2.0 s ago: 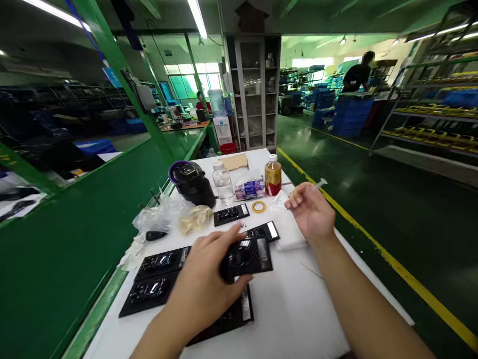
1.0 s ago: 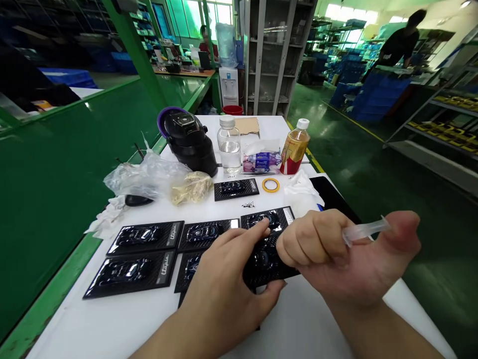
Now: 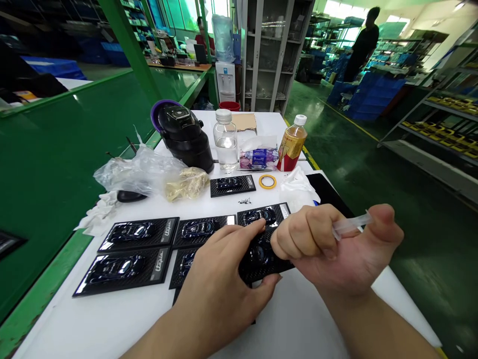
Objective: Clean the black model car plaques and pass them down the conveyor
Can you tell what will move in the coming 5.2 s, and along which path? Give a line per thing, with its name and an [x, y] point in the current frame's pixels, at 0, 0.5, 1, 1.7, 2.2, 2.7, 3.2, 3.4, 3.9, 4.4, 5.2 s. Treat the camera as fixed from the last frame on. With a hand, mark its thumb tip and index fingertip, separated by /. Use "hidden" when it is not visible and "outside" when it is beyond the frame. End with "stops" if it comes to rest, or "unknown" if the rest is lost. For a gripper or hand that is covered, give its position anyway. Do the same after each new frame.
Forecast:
clear plastic syringe: [347, 227] [319, 187] [313, 198] stops
black model car plaque: [261, 256] [291, 272] [285, 257] [288, 261] stops
black model car plaque: [123, 270] [123, 270] [123, 270] [123, 270] [123, 270] [123, 270] [123, 270] [123, 270] [123, 270] [123, 270] [89, 315]
tiny black model part: hidden hidden hidden hidden [247, 208] [256, 212] [246, 238] [223, 280] [214, 299] [205, 321] outside
left hand: [266, 267]/[266, 223] [292, 297]/[300, 251] [280, 285]/[294, 258] [241, 205]/[236, 201] [236, 204]/[236, 210] [255, 207]/[255, 216] [243, 238]/[239, 249] [221, 280]/[220, 299] [197, 297]/[198, 263] [188, 333]/[200, 336] outside
right hand: [401, 194]/[341, 256] [323, 166]/[315, 177] [332, 169]/[335, 158] [289, 213]/[286, 216] [258, 217]/[254, 210] [260, 209]/[256, 215] [248, 241]/[248, 248] [237, 289]/[238, 301] [219, 309]/[221, 322] [208, 336]/[216, 330] [124, 335]/[132, 299]

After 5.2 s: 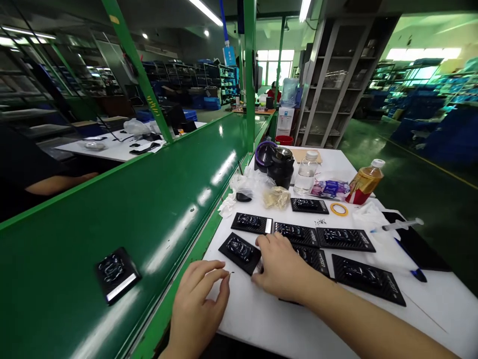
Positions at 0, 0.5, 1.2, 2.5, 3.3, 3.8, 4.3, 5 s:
black model car plaque: [241, 252] [231, 271] [236, 276] [228, 277] [229, 276] [231, 276] [225, 278] [227, 279]
left hand: [223, 275]/[230, 276] [223, 278]/[229, 279] [225, 278]/[230, 282] [225, 272]/[224, 261] [226, 270]/[220, 250] [225, 269]/[221, 247] [221, 269]/[217, 252] [222, 273]/[220, 253]
right hand: [258, 272]/[258, 254] [245, 297]/[236, 273] [242, 304]/[232, 279] [242, 304]/[232, 277] [240, 305]/[232, 276] [240, 307]/[230, 279] stops

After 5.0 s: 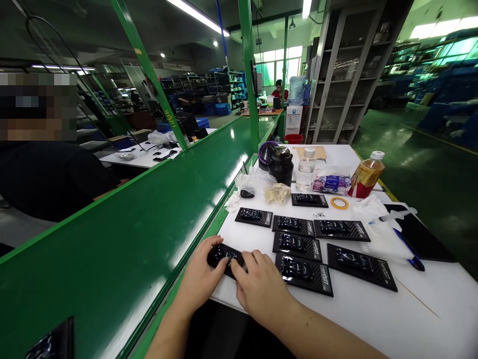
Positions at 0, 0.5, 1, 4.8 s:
clear plastic syringe: [394, 215] [394, 215] [394, 215] [379, 195]
right hand: [239, 283]/[231, 262] [238, 284]/[231, 263] [239, 282]/[232, 261] [373, 198]/[373, 189]

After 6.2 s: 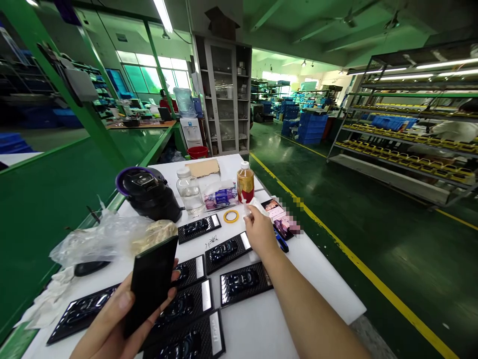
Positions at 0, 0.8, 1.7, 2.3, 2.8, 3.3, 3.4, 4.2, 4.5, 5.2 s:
clear plastic syringe: [248, 210] [236, 225] [241, 229] [236, 236] [228, 242] [226, 244] [227, 244] [223, 246] [259, 206] [268, 218]
black model car plaque: [152, 282] [185, 293] [191, 293] [191, 296] [191, 296] [190, 297] [191, 297] [190, 296] [188, 285] [263, 318]
left hand: [140, 285]/[154, 264] [199, 299]/[181, 266] [200, 297]/[185, 268] [197, 303]/[185, 271] [195, 304]/[183, 272] [196, 304]/[184, 272] [196, 303]/[184, 272] [195, 303]/[184, 271] [188, 295]/[169, 260] [262, 344]/[262, 289]
right hand: [247, 218]/[245, 206] [256, 207]/[229, 253] [261, 209]/[235, 254] [253, 213]/[232, 261] [240, 218]/[226, 266] [239, 217]/[225, 265] [240, 216]/[225, 265] [233, 224]/[220, 272] [246, 210]/[244, 227] [269, 199]/[267, 210]

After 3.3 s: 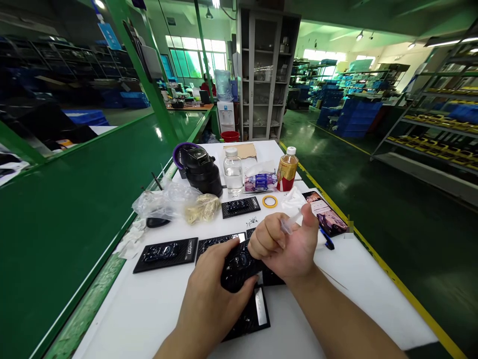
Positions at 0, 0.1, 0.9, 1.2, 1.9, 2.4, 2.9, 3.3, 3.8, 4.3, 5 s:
clear plastic syringe: [290, 223] [291, 223] [287, 225] [335, 190] [316, 207] [307, 207] [299, 209] [307, 203] stops
black model car plaque: [240, 264] [241, 264] [240, 263] [237, 253] [306, 303] [299, 304] stops
black model car plaque: [166, 253] [166, 253] [166, 253] [166, 253] [166, 253] [166, 253] [163, 266] [148, 279] stops
tiny black model part: hidden hidden hidden hidden hidden hidden hidden hidden hidden [285, 232] [274, 245]
left hand: [246, 272]/[238, 241] [246, 271]/[239, 242] [245, 271]/[238, 241] [239, 263]/[224, 227] [305, 326]/[308, 276] [249, 334]/[271, 305] [156, 284]/[173, 247] [232, 237]/[236, 236] [256, 229]/[250, 227] [285, 230]/[279, 238] [273, 241]/[269, 251]
right hand: [310, 198]/[288, 245] [311, 197]/[288, 244] [303, 204]/[283, 250] [324, 192]/[311, 210] [323, 187]/[316, 198] [305, 200]/[305, 210] [298, 201]/[298, 211] [299, 202]/[301, 194] [335, 191]/[332, 182] [292, 229]/[286, 226] [276, 247]/[274, 250]

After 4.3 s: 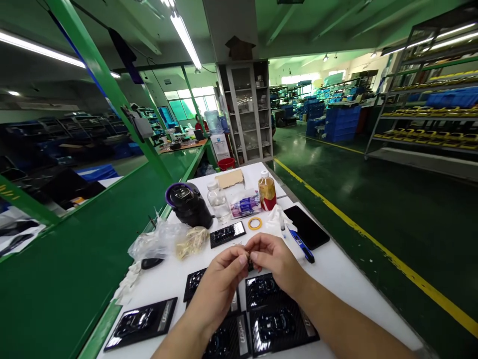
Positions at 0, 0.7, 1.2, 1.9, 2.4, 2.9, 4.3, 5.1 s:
black model car plaque: [142, 322] [142, 322] [142, 322] [142, 322] [142, 322] [142, 322] outside outside
tiny black model part: [249, 257] [240, 271] [241, 271] [243, 273] [245, 270] [248, 277] hidden hidden
left hand: [247, 255]/[247, 264] [238, 267]/[238, 277] [239, 269]/[238, 281] [240, 273]/[240, 285] [239, 275]/[243, 277] [243, 279]/[248, 278] outside outside
right hand: [253, 253]/[250, 251] [240, 273]/[241, 276] [243, 271]/[245, 275] [244, 275]/[241, 282] [246, 271]/[249, 275] [246, 278]/[249, 281] outside outside

